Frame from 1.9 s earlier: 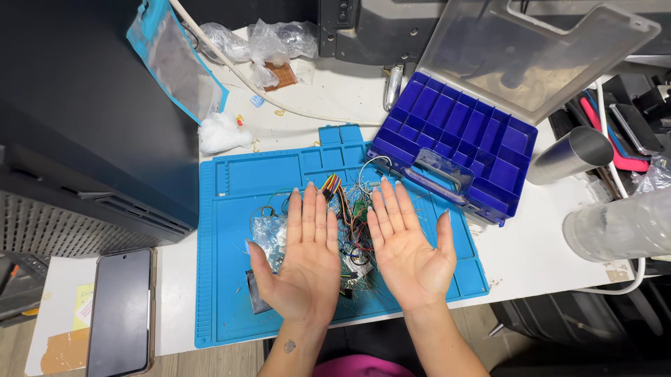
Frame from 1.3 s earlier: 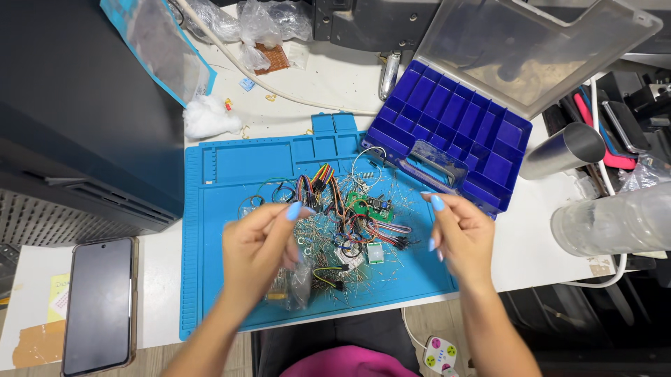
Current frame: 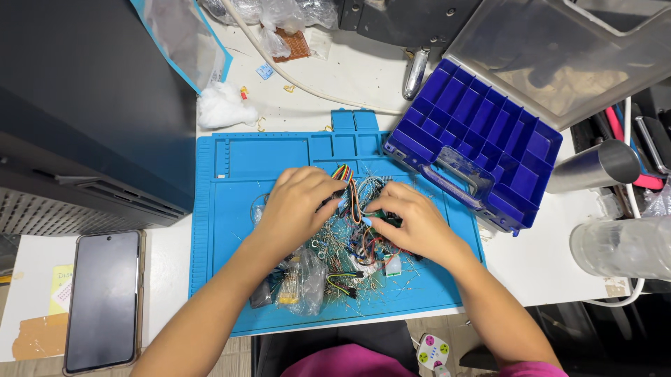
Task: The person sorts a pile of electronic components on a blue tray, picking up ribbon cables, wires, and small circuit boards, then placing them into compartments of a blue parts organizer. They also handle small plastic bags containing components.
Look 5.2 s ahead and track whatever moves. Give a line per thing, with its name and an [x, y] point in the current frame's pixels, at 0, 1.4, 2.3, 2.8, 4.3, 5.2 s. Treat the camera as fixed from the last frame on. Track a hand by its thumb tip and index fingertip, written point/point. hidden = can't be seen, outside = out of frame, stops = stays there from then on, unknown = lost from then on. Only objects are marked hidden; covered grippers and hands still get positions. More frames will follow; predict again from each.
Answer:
short yellow-striped ribbon cable: [342, 175] [376, 202] [367, 216] [365, 212] [527, 163] [523, 180]
left hand: [336, 201]/[344, 186] [360, 218]/[367, 210] [356, 215]/[364, 196] [357, 221]/[361, 200] [354, 217]/[358, 215] [344, 204]/[347, 202]
right hand: [371, 219]/[367, 212] [386, 209]/[375, 204] [384, 202]/[378, 198] [366, 227]/[367, 202] [521, 169]/[520, 178] [570, 177]/[562, 169]

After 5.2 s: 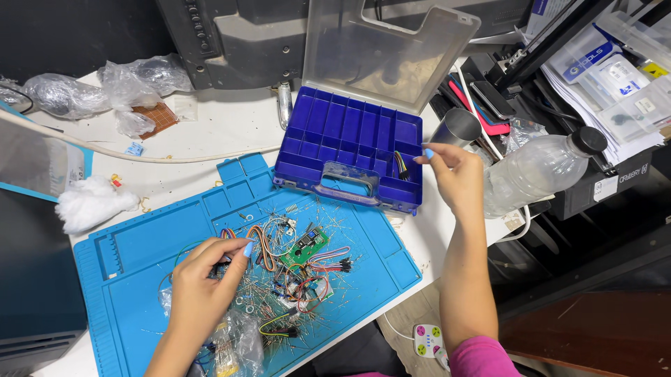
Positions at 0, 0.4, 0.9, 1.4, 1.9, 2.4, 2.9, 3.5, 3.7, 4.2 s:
short yellow-striped ribbon cable: [401, 165] [401, 165] [401, 165] [416, 136] [399, 121] [396, 131] stops
left hand: [246, 252]/[250, 248] [245, 252]/[250, 247] [244, 252]/[250, 247] [244, 252]/[250, 248] [242, 253]/[249, 247] [239, 251]/[244, 247] [207, 237]/[212, 231] [185, 233]/[186, 229] [188, 233]/[189, 228] [225, 247]/[235, 228]
right hand: [430, 151]/[424, 145] [446, 145]/[441, 140] [410, 159]/[414, 154] [425, 138]/[427, 139] [405, 127]/[405, 125] [422, 79]/[416, 70] [275, 215]/[267, 213] [271, 226]/[264, 228] [276, 216]/[268, 219] [259, 255]/[245, 242]

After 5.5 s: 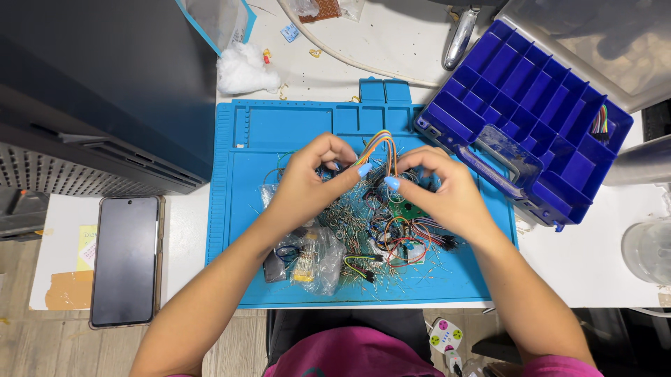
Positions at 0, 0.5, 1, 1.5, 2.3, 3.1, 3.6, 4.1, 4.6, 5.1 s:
long rainbow ribbon cable: [380, 147] [383, 134] [389, 133] [389, 149] [360, 158] [364, 179] [367, 180] [388, 184] [387, 180] [554, 158]
left hand: [363, 170]/[355, 160] [357, 160]/[357, 143] [353, 155]/[354, 137] [366, 167]/[366, 144] [363, 171]/[360, 158] [358, 191]/[357, 167] [356, 190]/[355, 166] [374, 197]/[377, 171] [379, 189]/[380, 169] [367, 184]/[371, 173]
right hand: [391, 183]/[393, 172] [423, 156]/[422, 139] [438, 151]/[439, 131] [421, 166]/[425, 138] [385, 187]/[376, 175] [381, 207]/[382, 175] [387, 206]/[387, 181] [393, 205]/[394, 200] [383, 207]/[394, 182] [544, 177]/[564, 165]

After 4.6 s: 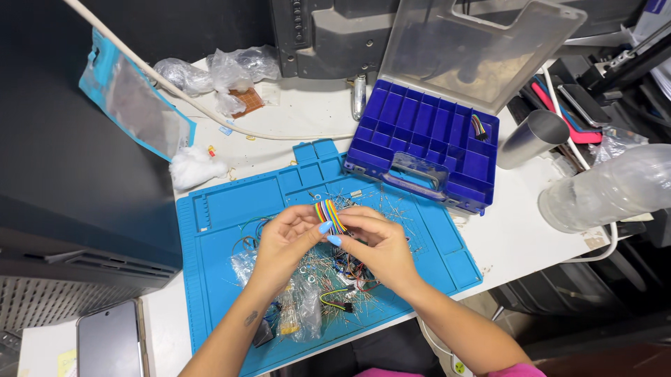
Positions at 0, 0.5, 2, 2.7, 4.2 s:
long rainbow ribbon cable: [329, 217] [446, 162] hidden [475, 166] [475, 166]
short purple-edged rainbow ribbon cable: hidden hidden hidden [284, 236] [331, 214]
left hand: [326, 227]/[324, 211] [317, 226]/[319, 216] [297, 214]/[299, 205] [276, 216]/[275, 212] [322, 227]/[323, 210]
right hand: [333, 240]/[334, 217] [445, 178]/[456, 165] [448, 181]/[464, 155] [387, 220]/[374, 196] [340, 219]/[338, 227]

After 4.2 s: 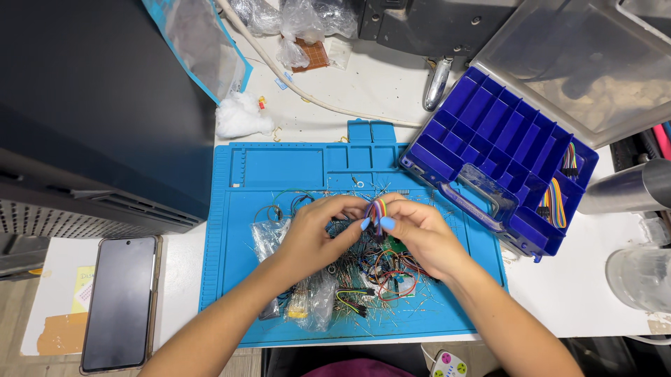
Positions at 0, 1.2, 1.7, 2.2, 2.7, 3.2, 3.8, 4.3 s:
short purple-edged rainbow ribbon cable: [376, 213] [373, 220] [367, 219] [368, 223] [547, 159] [574, 167] [571, 165] [569, 164]
left hand: [363, 224]/[369, 207] [354, 230]/[369, 207] [362, 223]/[365, 211] [363, 219]/[359, 205] [355, 218]/[358, 212] [351, 216]/[357, 210] [349, 212]/[354, 204] [341, 204]/[348, 193]
right hand: [382, 220]/[378, 227] [375, 228]/[374, 233] [373, 229]/[379, 222] [372, 238]/[371, 219] [542, 168]/[552, 163] [576, 167]/[582, 168] [565, 158]/[569, 159] [593, 146]/[592, 142]

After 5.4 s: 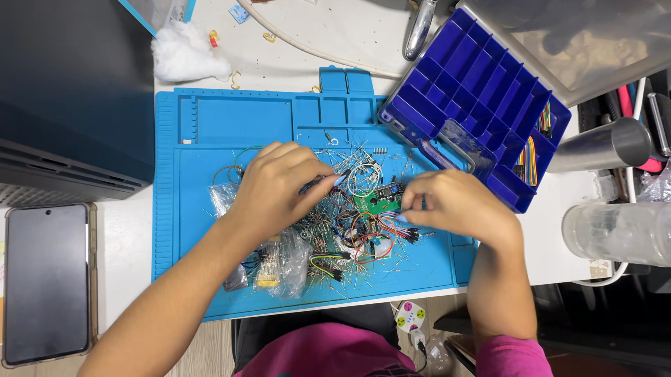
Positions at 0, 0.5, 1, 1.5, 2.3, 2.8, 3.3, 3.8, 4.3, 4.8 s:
red, white and purple ribbon cable: [396, 224] [403, 226] [372, 198] [364, 177] [357, 177] [359, 176] [357, 184] [387, 184] [388, 173] [400, 174]
black smartphone: [48, 284] [48, 284] [48, 284] [48, 284] [48, 284] [48, 284] [48, 284] [48, 284] [52, 239] [51, 249]
left hand: [334, 176]/[332, 179] [338, 178]/[336, 181] [354, 195]/[352, 193] [353, 199]/[350, 190] [357, 200]/[350, 181] [347, 194]/[350, 170] [348, 200]/[357, 183] [321, 179]/[330, 171] [116, 228]/[89, 210] unknown
right hand: [409, 212]/[408, 213] [407, 222]/[410, 216] [383, 196]/[378, 183] [368, 181]/[364, 167] [366, 186]/[368, 175] [368, 183]/[362, 173] [363, 202]/[374, 201] [384, 197]/[384, 186] [391, 191]/[383, 179] [403, 193]/[395, 178]

